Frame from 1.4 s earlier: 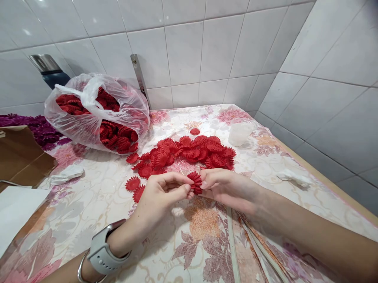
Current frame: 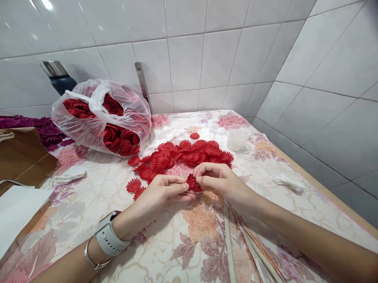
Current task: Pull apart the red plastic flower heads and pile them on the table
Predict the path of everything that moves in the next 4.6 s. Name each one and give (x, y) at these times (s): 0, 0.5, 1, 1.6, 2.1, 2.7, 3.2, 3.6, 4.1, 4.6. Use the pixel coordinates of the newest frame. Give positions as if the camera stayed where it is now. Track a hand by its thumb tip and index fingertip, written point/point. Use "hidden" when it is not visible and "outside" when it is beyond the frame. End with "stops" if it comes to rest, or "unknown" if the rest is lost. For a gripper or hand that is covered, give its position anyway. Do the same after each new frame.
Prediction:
red plastic flower head: (193, 183) (193, 182) (192, 181) (193, 184) (196, 192) (193, 188) (196, 194) (190, 185) (193, 180) (189, 184)
left hand: (193, 186)/(192, 189) (195, 185)/(194, 186) (191, 190)/(196, 190) (189, 190)/(191, 198) (195, 192)/(194, 201) (199, 201)/(192, 200) (192, 196)/(184, 213) (187, 187)/(174, 199) (187, 184)/(174, 198) (186, 184)/(177, 199)
right hand: (196, 181)/(199, 182) (198, 178)/(201, 180) (193, 188)/(199, 191) (194, 195)/(204, 197) (200, 191)/(205, 197) (189, 199)/(200, 200) (196, 193)/(203, 199) (194, 185)/(204, 191) (200, 177)/(213, 185) (191, 184)/(205, 189)

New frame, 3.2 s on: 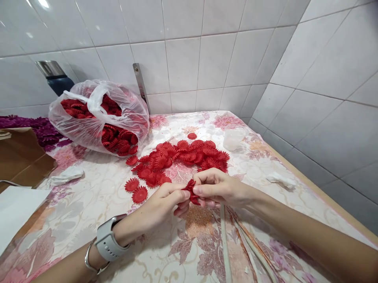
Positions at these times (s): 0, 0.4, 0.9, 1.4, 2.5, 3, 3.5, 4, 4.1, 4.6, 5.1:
red plastic flower head: (193, 191) (187, 183) (190, 177) (186, 182) (198, 197) (188, 188) (190, 183) (187, 182) (188, 186) (191, 196) (197, 187)
left hand: (189, 193)/(181, 209) (184, 185)/(172, 196) (185, 182)/(171, 195) (184, 182)/(175, 196) (194, 202)/(178, 216) (190, 190)/(183, 202) (190, 181)/(186, 197) (186, 186)/(186, 196) (183, 190)/(189, 195) (187, 192)/(192, 202) (192, 188)/(194, 197)
right hand: (193, 190)/(200, 196) (191, 183)/(201, 188) (197, 175)/(209, 182) (188, 181)/(201, 186) (201, 200)/(205, 206) (194, 191)/(203, 198) (196, 169)/(213, 184) (190, 178)/(207, 190) (190, 186)/(198, 197) (192, 188)/(205, 204) (193, 176)/(201, 189)

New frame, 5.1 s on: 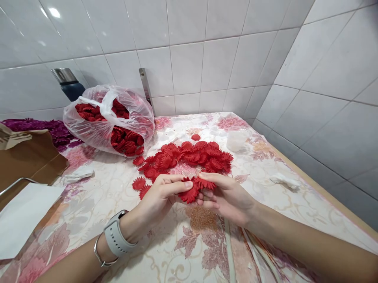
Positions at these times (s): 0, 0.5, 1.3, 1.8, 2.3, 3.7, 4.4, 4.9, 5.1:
red plastic flower head: (201, 185) (202, 183) (205, 193) (213, 168) (198, 182) (196, 190) (194, 187) (192, 188) (192, 182)
stack of red plastic flower heads: (188, 192) (189, 189) (191, 200) (186, 210) (191, 204) stops
left hand: (197, 186)/(199, 194) (199, 183)/(198, 183) (205, 201)/(202, 204) (195, 214)/(199, 210) (197, 182)/(195, 194) (193, 187)/(197, 185) (193, 185)/(191, 185) (192, 183)/(191, 186) (196, 192)/(191, 193)
right hand: (198, 175)/(205, 187) (196, 175)/(208, 186) (201, 189)/(205, 200) (202, 170)/(211, 174) (205, 180)/(192, 183) (197, 179)/(199, 185) (196, 181)/(194, 187) (190, 186)/(197, 195) (192, 182)/(199, 190)

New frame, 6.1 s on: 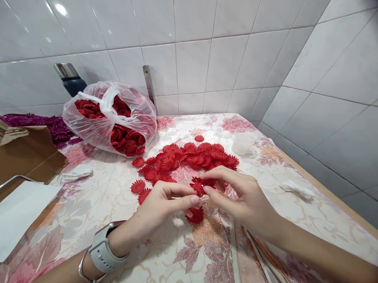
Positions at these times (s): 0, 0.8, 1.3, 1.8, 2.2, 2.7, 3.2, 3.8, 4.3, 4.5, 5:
red plastic flower head: (200, 186) (200, 187) (204, 188) (202, 183) (197, 190) (198, 196) (200, 201) (200, 203) (198, 199) (198, 204) (199, 196)
left hand: (201, 200)/(202, 207) (201, 196)/(197, 202) (202, 199)/(200, 205) (200, 194)/(200, 204) (202, 199)/(201, 200) (198, 195)/(203, 199) (196, 200)/(204, 206) (197, 203)/(203, 213) (193, 202)/(196, 212) (195, 208)/(199, 218) (202, 199)/(198, 212)
right hand: (207, 186)/(200, 182) (200, 187)/(201, 184) (208, 184)/(219, 191) (211, 187)/(206, 191) (205, 191)/(202, 201) (204, 198)/(198, 201) (203, 200)/(201, 206) (201, 202)/(202, 207) (198, 205)/(200, 210) (204, 210)/(207, 211) (206, 204)/(211, 212)

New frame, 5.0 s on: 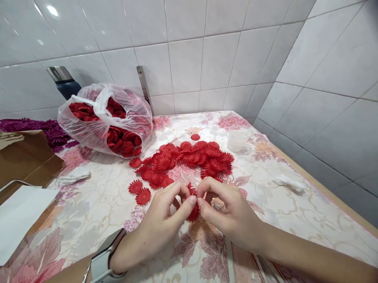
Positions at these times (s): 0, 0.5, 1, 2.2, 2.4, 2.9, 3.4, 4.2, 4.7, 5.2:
red plastic flower head: (193, 193) (198, 190) (226, 166) (193, 192) (193, 195) (193, 197) (194, 196) (195, 194) stops
left hand: (196, 196)/(192, 209) (190, 194)/(188, 210) (171, 170)/(171, 182) (192, 195)/(194, 192) (192, 195)/(193, 191) (196, 197)/(193, 196) (195, 195)/(193, 198) (195, 196)/(197, 203) (194, 196)/(199, 203) (195, 198)/(202, 202)
right hand: (199, 201)/(203, 208) (205, 186)/(209, 187) (219, 151)/(221, 155) (196, 194)/(193, 199) (196, 195)/(191, 198) (196, 196)/(195, 203) (197, 194)/(193, 202) (201, 195)/(200, 205) (201, 194)/(200, 203) (202, 194)/(199, 202)

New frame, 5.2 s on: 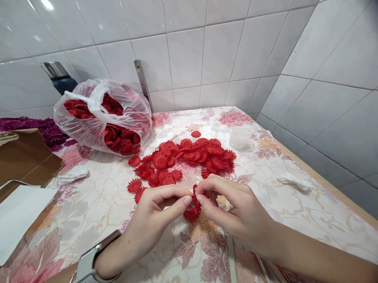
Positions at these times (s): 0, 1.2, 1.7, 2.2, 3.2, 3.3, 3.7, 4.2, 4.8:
red plastic flower head: (196, 194) (193, 194) (193, 194) (194, 195) (195, 196) (195, 196) (199, 202) (193, 198) (194, 201)
left hand: (194, 199)/(202, 203) (195, 202)/(196, 205) (193, 203)/(196, 205) (197, 204)/(196, 210) (188, 193)/(189, 201) (188, 191)/(188, 202) (196, 204)/(191, 199) (188, 194)/(190, 194) (195, 209)/(197, 218)
right hand: (202, 195)/(199, 203) (200, 201)/(199, 212) (201, 202)/(200, 213) (201, 204)/(198, 217) (197, 188)/(202, 203) (200, 187)/(205, 205) (199, 188)/(210, 208) (197, 191)/(203, 210) (195, 208)/(191, 202)

